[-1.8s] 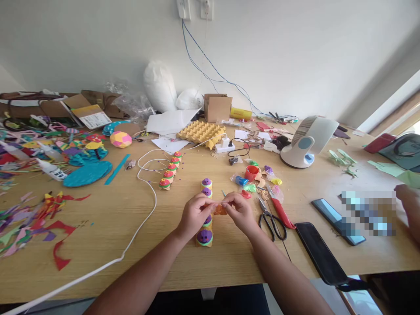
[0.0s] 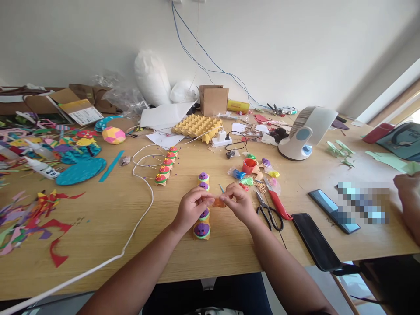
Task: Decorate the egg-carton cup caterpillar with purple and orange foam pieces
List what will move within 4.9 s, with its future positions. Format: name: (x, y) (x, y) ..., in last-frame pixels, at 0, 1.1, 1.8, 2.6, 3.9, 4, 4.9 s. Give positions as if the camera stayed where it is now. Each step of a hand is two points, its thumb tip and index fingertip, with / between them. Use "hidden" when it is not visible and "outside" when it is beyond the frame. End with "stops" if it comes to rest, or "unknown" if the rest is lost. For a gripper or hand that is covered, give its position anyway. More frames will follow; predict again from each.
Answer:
small bag of orange foam clay: (219, 202) hidden (234, 180) stops
small bag of red foam clay: (244, 186) (232, 183) (219, 204) (218, 205) (217, 206) (220, 205) (225, 182)
left hand: (213, 198)/(214, 196) (209, 193)/(211, 188) (213, 199)/(215, 198) (212, 198)/(212, 199) (214, 201)/(213, 202) (213, 199)/(213, 199) (212, 197)/(213, 185)
right hand: (220, 197)/(223, 199) (231, 188)/(227, 179) (218, 198)/(219, 204) (218, 200)/(216, 202) (217, 198)/(218, 201) (220, 196)/(221, 199) (218, 197)/(217, 189)

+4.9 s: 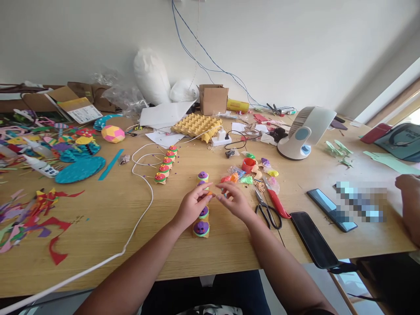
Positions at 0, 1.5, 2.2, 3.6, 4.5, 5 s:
left hand: (212, 195)/(212, 183) (207, 200)/(211, 182) (215, 202)/(218, 190) (213, 200)/(217, 195) (213, 203)/(214, 200) (212, 203)/(214, 201)
right hand: (217, 196)/(216, 188) (216, 196)/(212, 193) (216, 193)/(217, 203) stops

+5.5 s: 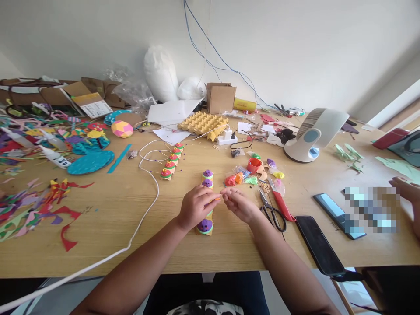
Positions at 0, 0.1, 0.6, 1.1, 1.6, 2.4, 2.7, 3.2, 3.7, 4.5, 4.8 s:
left hand: (218, 199)/(221, 195) (218, 198)/(222, 194) (218, 200)/(224, 193) (214, 198)/(221, 193) (212, 195)/(218, 189) (214, 195)/(219, 190) (217, 197)/(220, 190) (217, 197)/(220, 195) (196, 177)/(197, 173) (200, 177)/(199, 173) (196, 175)/(197, 171)
right hand: (227, 191)/(224, 193) (221, 199)/(219, 199) (224, 191)/(225, 196) (227, 189)/(224, 194) (228, 187)/(225, 198) (225, 190)/(224, 197) (225, 189)/(223, 199) (223, 191)/(226, 201) (226, 192)/(226, 195) (226, 188)/(225, 189) (229, 185)/(229, 187)

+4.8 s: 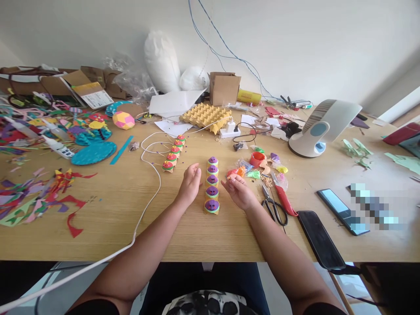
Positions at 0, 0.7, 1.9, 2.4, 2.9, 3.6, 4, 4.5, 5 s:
small piece of orange foam clay: hidden hidden (221, 187) (219, 187) (222, 188) (223, 189) (221, 189) (222, 186) (218, 178)
left hand: (198, 168)/(199, 164) (199, 168)/(199, 164) (217, 188)/(222, 185) (216, 189)/(220, 186) (219, 191)/(222, 188) (219, 192)/(223, 187) (216, 191)/(220, 187) (220, 189)/(221, 187) (215, 182)/(218, 179)
right hand: (231, 179)/(231, 181) (229, 180)/(229, 182) (220, 186)/(219, 191) (218, 186)/(218, 191) (221, 187)/(221, 192) (222, 189)/(221, 193) (219, 188)/(219, 192) (221, 186)/(222, 191) (216, 179)/(218, 184)

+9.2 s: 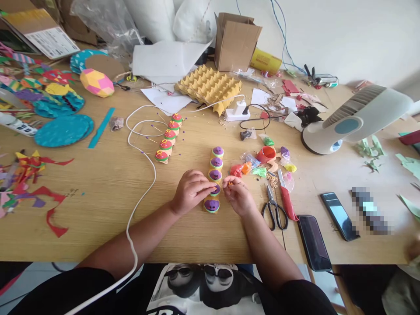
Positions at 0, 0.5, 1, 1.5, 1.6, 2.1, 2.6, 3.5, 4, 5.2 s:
small piece of orange foam clay: (227, 183) (221, 186) (218, 188) (218, 189) (218, 187) (220, 184) (220, 182) (219, 184) (219, 187) (217, 188)
right hand: (229, 186)/(226, 181) (226, 180)/(221, 190) (217, 190)/(216, 190) (216, 192)/(217, 190) (217, 190)/(218, 190) (222, 186)/(221, 186) (226, 184)/(224, 185) (220, 186)/(219, 188) (220, 186)/(215, 194) (217, 188)/(215, 193)

